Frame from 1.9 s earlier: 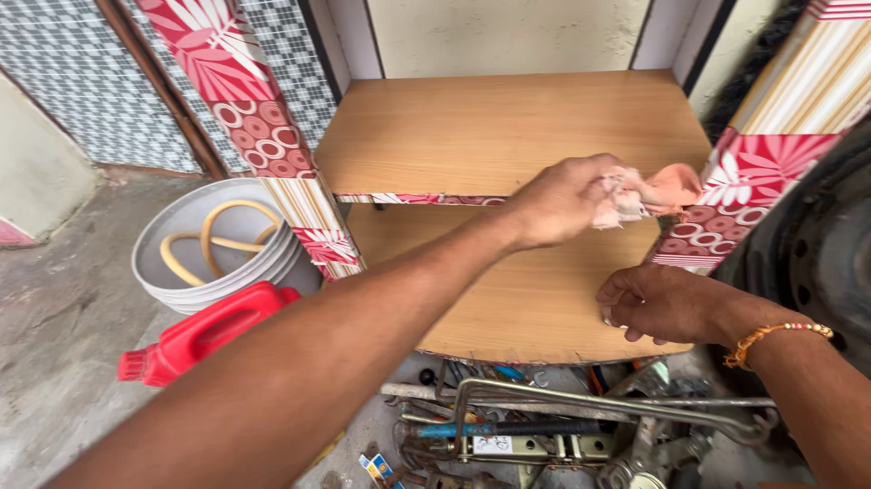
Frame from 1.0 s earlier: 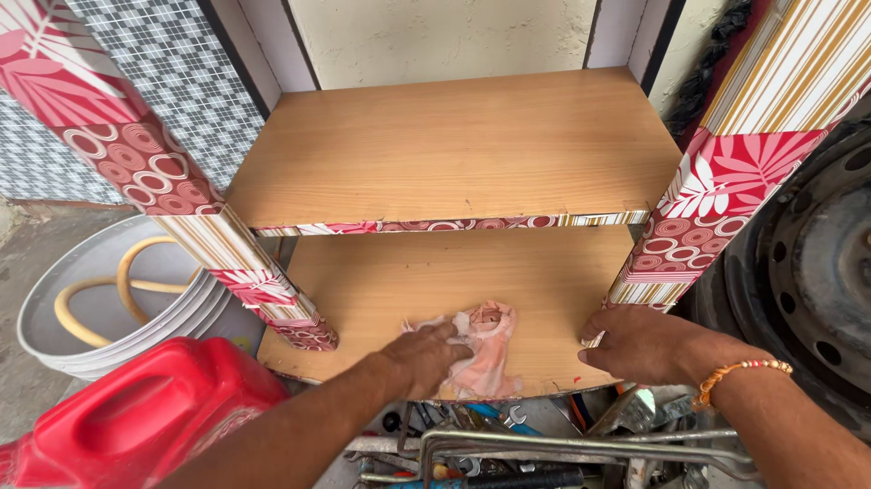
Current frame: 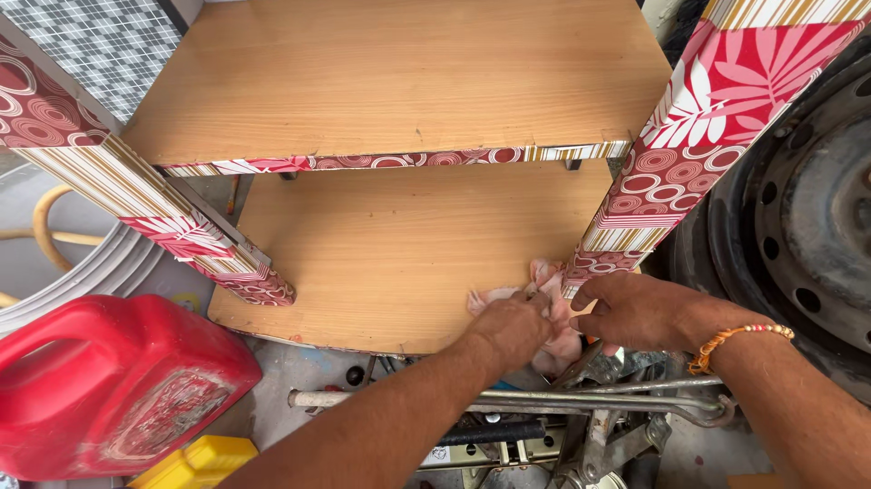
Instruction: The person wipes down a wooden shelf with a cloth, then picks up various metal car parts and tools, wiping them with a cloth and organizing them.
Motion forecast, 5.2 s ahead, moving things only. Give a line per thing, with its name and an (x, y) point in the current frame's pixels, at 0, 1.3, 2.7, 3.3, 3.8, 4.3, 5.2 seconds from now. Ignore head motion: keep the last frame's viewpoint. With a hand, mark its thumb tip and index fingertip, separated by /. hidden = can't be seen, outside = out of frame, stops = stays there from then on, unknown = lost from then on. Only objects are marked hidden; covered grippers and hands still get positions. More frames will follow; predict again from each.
pink cloth rag: (547, 319) (486, 295) (373, 327) (424, 268) (383, 230) (461, 289) (458, 283)
left hand: (521, 344)/(543, 331) (439, 350)/(468, 314) (385, 312)/(388, 310) (396, 331)/(422, 288) (394, 282)/(397, 260) (433, 321)/(457, 315) (439, 330)/(458, 309)
right hand: (579, 323)/(582, 307) (511, 332)/(515, 313) (530, 319)/(539, 304) (536, 330)/(542, 314) (527, 336)/(531, 319) (538, 333)/(543, 319) (530, 380)/(533, 366)

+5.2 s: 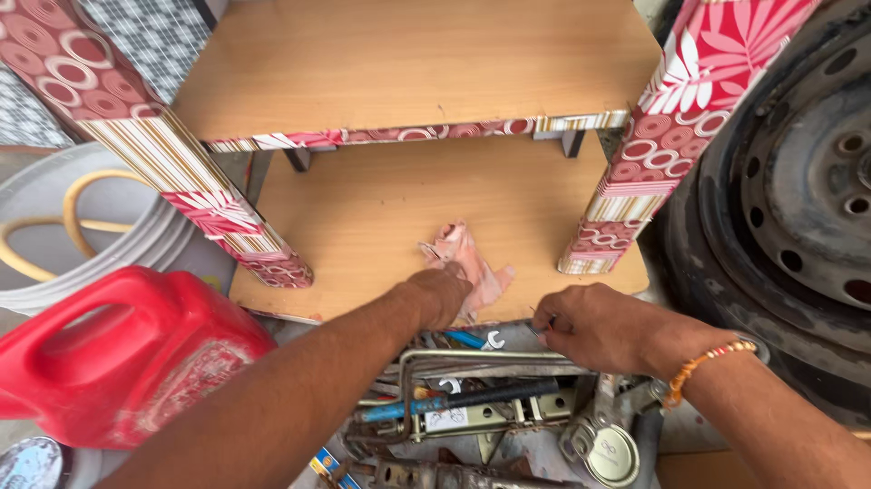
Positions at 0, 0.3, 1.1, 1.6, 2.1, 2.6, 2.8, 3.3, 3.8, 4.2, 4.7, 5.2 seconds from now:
pink cloth rag: (467, 265) (468, 268) (469, 262) (468, 270) (452, 272) (496, 263) (440, 229) (465, 187) (476, 175) (340, 227) (518, 299) (439, 256)
left hand: (450, 309)/(468, 290) (453, 328)/(467, 307) (448, 312)/(463, 297) (461, 322)/(468, 312) (462, 322)/(471, 294) (479, 324)/(503, 301) (449, 290)/(458, 246) (463, 252)/(469, 212) (481, 208)/(483, 186) (383, 259)/(371, 222) (495, 305)/(518, 291) (455, 252)/(491, 239)
right hand: (542, 340)/(543, 329) (564, 331)/(562, 321) (521, 320)/(513, 306) (539, 324)/(537, 317) (535, 338)/(528, 325) (554, 321)/(544, 303) (548, 316)/(537, 300) (516, 292)/(512, 281) (507, 278)/(499, 270) (476, 283)/(474, 279) (546, 307)/(537, 292) (491, 270)/(506, 267)

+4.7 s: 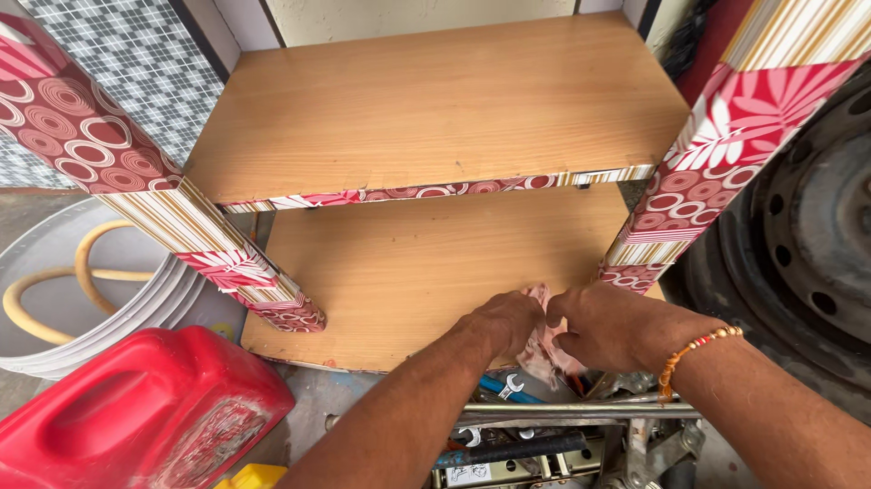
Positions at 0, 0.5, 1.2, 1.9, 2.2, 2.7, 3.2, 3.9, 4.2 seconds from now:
pink cloth rag: (542, 342) (465, 330) (321, 333) (305, 330) (320, 380) stops
shiny metal crank rod with hook: (599, 409) (599, 409) (599, 409) (599, 409) (599, 409) (599, 409) (566, 415) (520, 332) (530, 310)
left hand: (514, 335)/(537, 319) (474, 288)/(510, 273) (372, 348)/(369, 330) (333, 357)/(332, 337) (383, 337)/(387, 334) (492, 367)/(504, 356) (504, 411)/(500, 406) (497, 319)/(484, 328) (482, 325)/(468, 305)
right hand: (569, 343)/(559, 326) (511, 307)/(526, 302) (433, 370)/(417, 337) (480, 369)/(469, 352) (548, 346)/(532, 315) (604, 355)/(592, 319) (608, 419)/(593, 401) (529, 345)/(533, 341) (520, 323)/(539, 340)

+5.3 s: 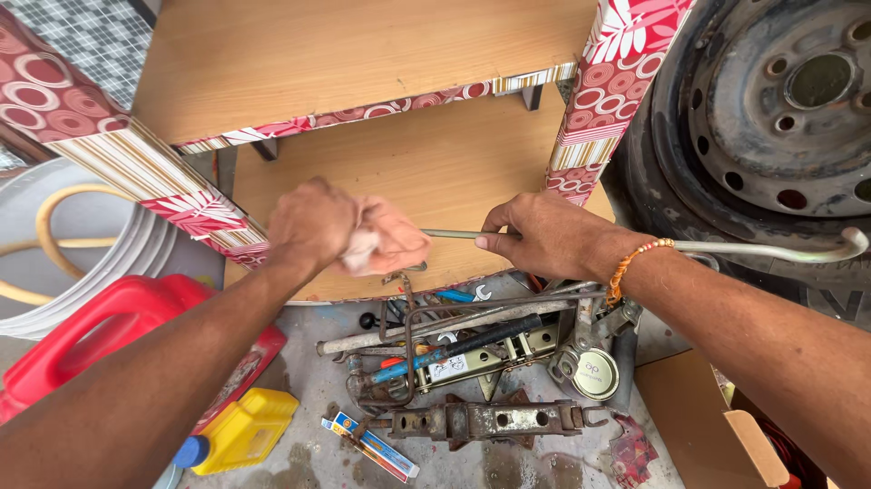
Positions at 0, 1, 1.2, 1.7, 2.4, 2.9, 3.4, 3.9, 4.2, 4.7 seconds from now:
pink cloth rag: (384, 238) (476, 308) (456, 277) (421, 240) (394, 280) (450, 217) (488, 270) (492, 226) (486, 274) (511, 262)
shiny metal crank rod with hook: (476, 235) (517, 259) (495, 258) (505, 238) (528, 246) (503, 262) (528, 273) (523, 281) (473, 253) (477, 253)
left hand: (342, 192)/(328, 202) (489, 260)/(495, 222) (446, 272)/(465, 243) (433, 241)/(439, 225) (373, 297)/(396, 278) (440, 219)/(433, 194) (458, 282)/(445, 253) (448, 257)/(446, 265) (430, 245)/(429, 260) (447, 254)/(441, 270)
right hand: (482, 243)/(494, 246) (490, 262)/(505, 273) (502, 264)/(513, 280) (533, 250)/(533, 270) (539, 251)/(541, 272) (506, 265)/(528, 223) (502, 253)/(512, 258) (502, 216)/(518, 202) (493, 284)/(510, 266) (507, 279)/(515, 264)

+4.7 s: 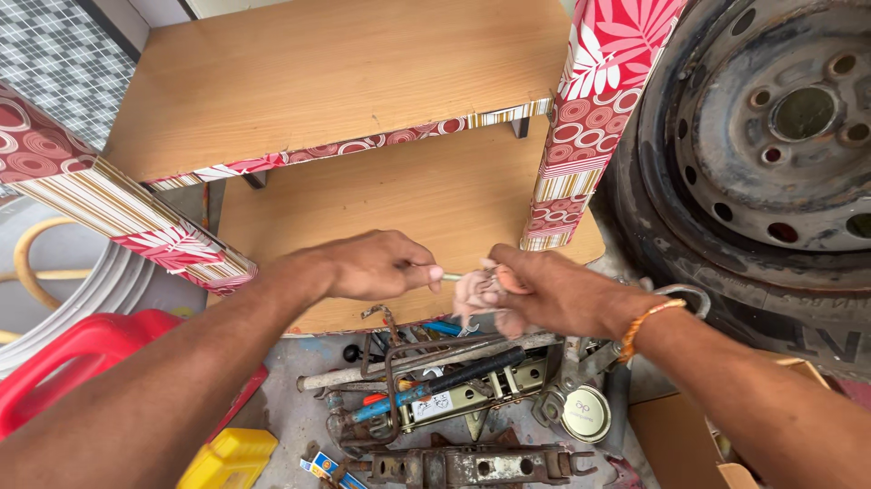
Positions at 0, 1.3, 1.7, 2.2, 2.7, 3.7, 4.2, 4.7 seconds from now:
pink cloth rag: (483, 289) (498, 258) (464, 279) (466, 292) (434, 288) (431, 276) hidden hidden
shiny metal crank rod with hook: (453, 277) (478, 274) (418, 257) (402, 241) (369, 206) (430, 216) (440, 230) (434, 230)
left hand: (431, 274)/(426, 290) (476, 252)/(477, 253) (431, 253)/(449, 250) (400, 252)/(409, 252) (369, 234)/(377, 233) (396, 241)/(402, 236) (396, 272)/(406, 262) (391, 277)/(400, 255)
right hand: (490, 300)/(499, 284) (487, 262)/(500, 279) (483, 284)/(472, 253) (476, 295)/(472, 259) (433, 277)/(434, 229) (445, 282)/(441, 264) (471, 286)/(470, 278) (462, 292)/(467, 287)

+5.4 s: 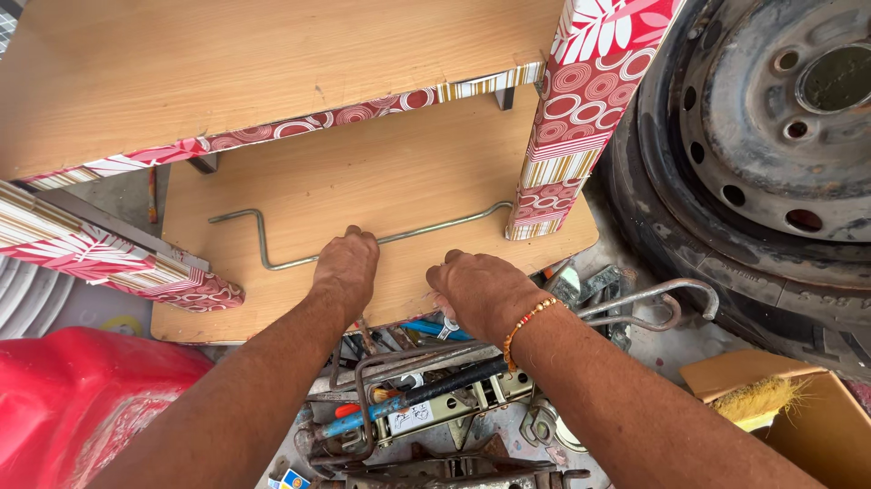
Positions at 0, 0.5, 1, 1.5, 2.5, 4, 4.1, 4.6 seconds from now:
pink cloth rag: (442, 302) (489, 258) (563, 315) (537, 272) (554, 330) (469, 257) (447, 240) (495, 278)
shiny metal crank rod with hook: (381, 240) (275, 359) stops
dark rusty crank rod with hook: (483, 348) (483, 348) (483, 348) (506, 343) (490, 313) (461, 267) (444, 266) (455, 272)
left hand: (348, 285)/(351, 251) (390, 263)/(400, 256) (390, 314)/(404, 302) (424, 324)/(440, 316) (452, 313)/(456, 320) (444, 260)/(423, 285) (426, 255)/(414, 276) (409, 252)/(389, 277)
right hand: (442, 302)/(451, 294) (494, 256)/(480, 245) (567, 307)/(556, 306) (533, 266)/(533, 266) (507, 323)/(509, 323) (453, 221)/(461, 229) (419, 233)/(426, 228) (449, 284)/(477, 304)

